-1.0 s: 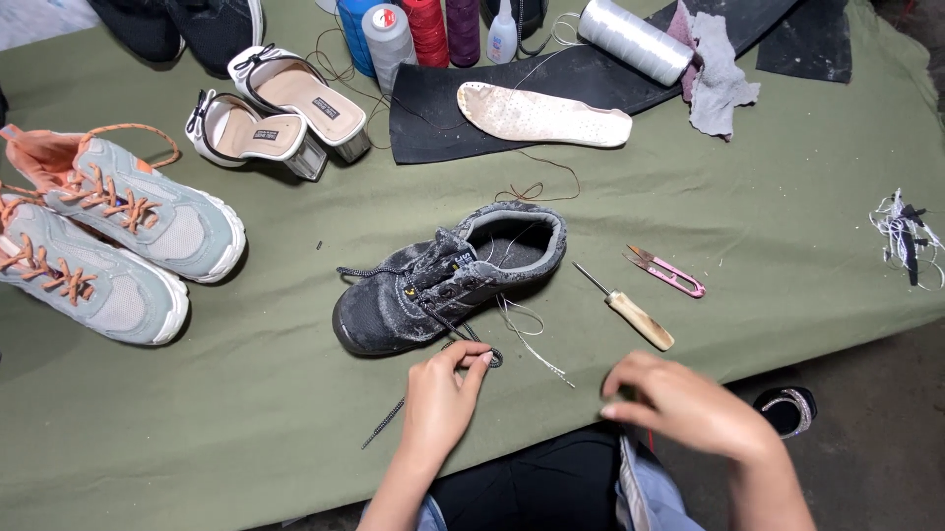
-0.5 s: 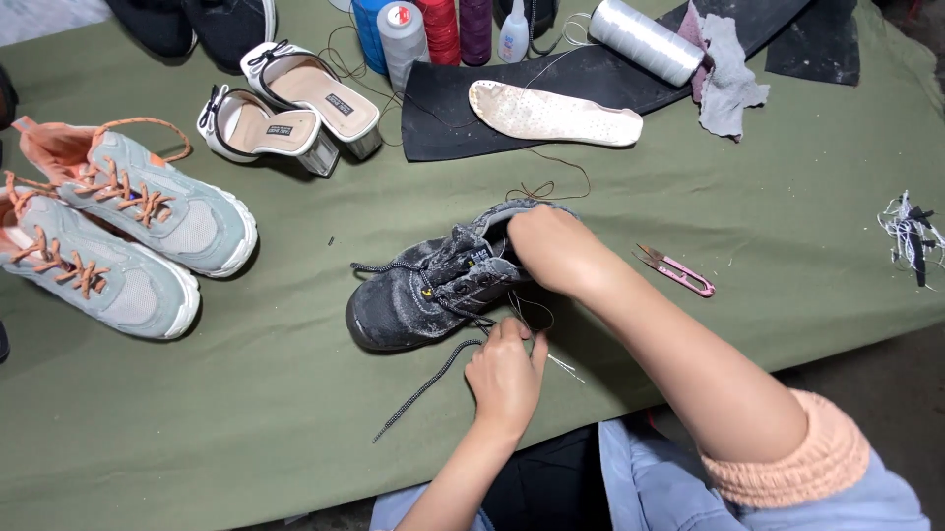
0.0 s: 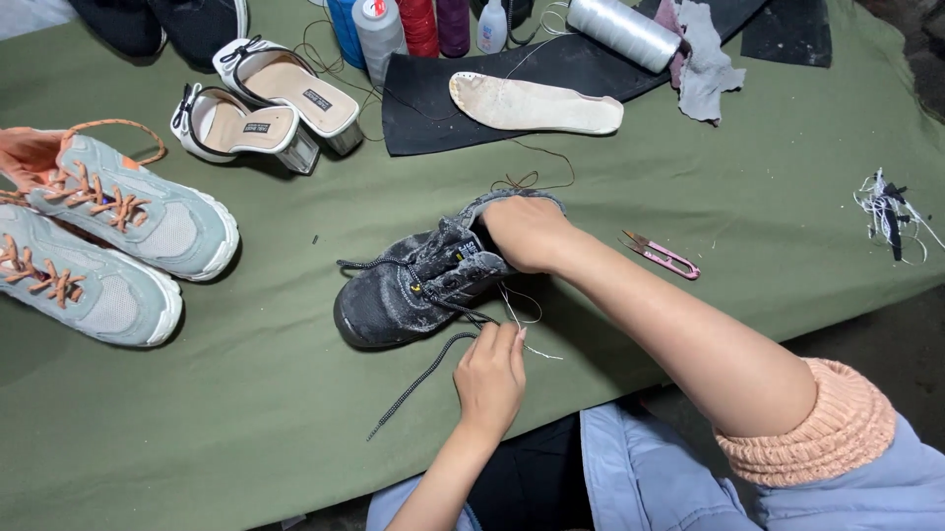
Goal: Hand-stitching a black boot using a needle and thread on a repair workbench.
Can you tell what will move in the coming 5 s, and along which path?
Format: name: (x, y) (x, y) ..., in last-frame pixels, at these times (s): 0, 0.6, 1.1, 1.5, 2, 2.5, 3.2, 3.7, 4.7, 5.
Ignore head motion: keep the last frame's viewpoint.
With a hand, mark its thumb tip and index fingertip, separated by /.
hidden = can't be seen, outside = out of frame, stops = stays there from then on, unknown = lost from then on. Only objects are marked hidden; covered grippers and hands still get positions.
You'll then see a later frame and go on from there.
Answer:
worn black lace-up boot: (443, 276) (447, 278) (446, 279) (448, 275) (458, 282) (451, 279) (465, 292) (457, 273) (457, 273) (468, 272)
white stitching thread: (515, 314) (519, 318) (519, 316) (520, 315) (534, 339) (512, 319) (513, 306) (513, 296) (533, 243) (537, 267)
left hand: (520, 334)/(517, 339) (530, 343)/(525, 353) (524, 342)/(523, 354) (526, 342)/(522, 355) (525, 355)/(533, 354) (521, 355)/(528, 353) (533, 360)/(533, 361) (526, 348)/(524, 350) (539, 330)/(546, 334) (596, 357)/(582, 360)
right hand: (504, 231)/(508, 245) (499, 257)/(506, 260) (507, 265)/(501, 269) (504, 243)/(513, 254) (567, 315)/(533, 277) (519, 260)/(502, 255) (541, 296)/(535, 296) (540, 201)/(558, 212) (614, 109)/(621, 129) (625, 77)/(624, 90)

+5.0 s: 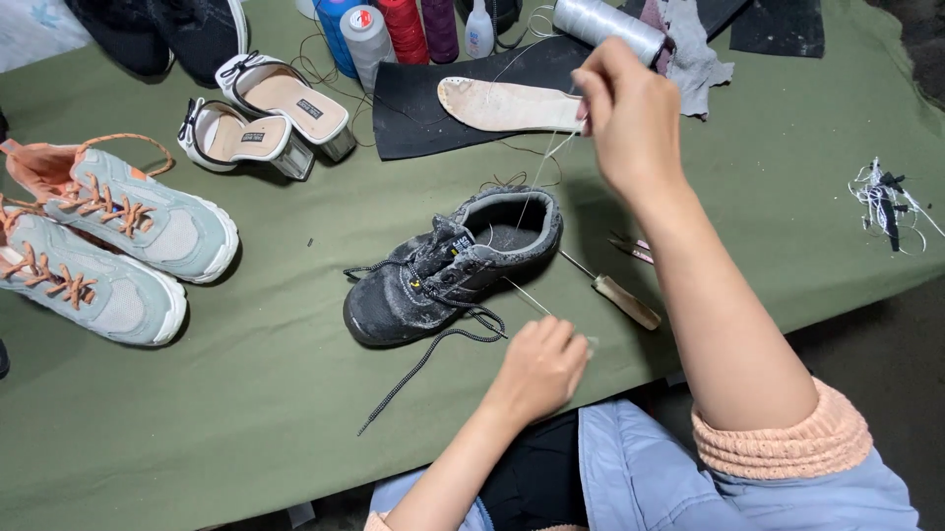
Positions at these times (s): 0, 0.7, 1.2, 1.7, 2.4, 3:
white stitching thread: (517, 265) (497, 280) (513, 293) (512, 296) (516, 298) (522, 297)
left hand: (581, 353)/(568, 356) (479, 257)/(457, 245) (509, 229)/(502, 234) (526, 229)/(519, 239) (525, 222)/(518, 237) (525, 221)/(518, 236)
right hand: (591, 77)/(590, 89) (505, 303)/(506, 286) (523, 309)/(512, 313) (521, 317)/(523, 327) (529, 311)/(532, 338) (543, 304)/(547, 335)

